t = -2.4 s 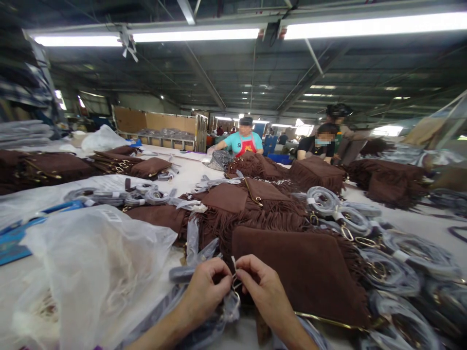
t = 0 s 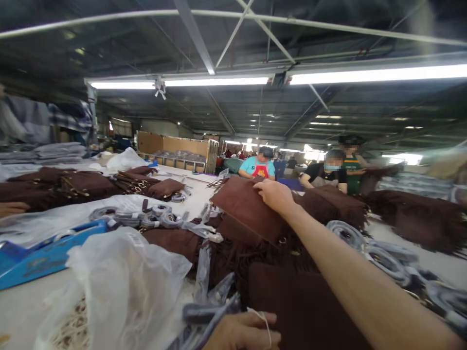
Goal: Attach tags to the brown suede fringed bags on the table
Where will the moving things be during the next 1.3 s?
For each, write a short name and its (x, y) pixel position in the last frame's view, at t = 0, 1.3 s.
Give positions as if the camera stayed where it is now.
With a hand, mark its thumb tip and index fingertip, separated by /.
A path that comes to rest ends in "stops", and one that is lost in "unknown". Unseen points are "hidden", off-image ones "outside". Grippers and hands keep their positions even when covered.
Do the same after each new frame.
brown suede fringed bag: (250, 207) (265, 234)
right hand: (257, 197)/(250, 193) (274, 318)/(277, 329)

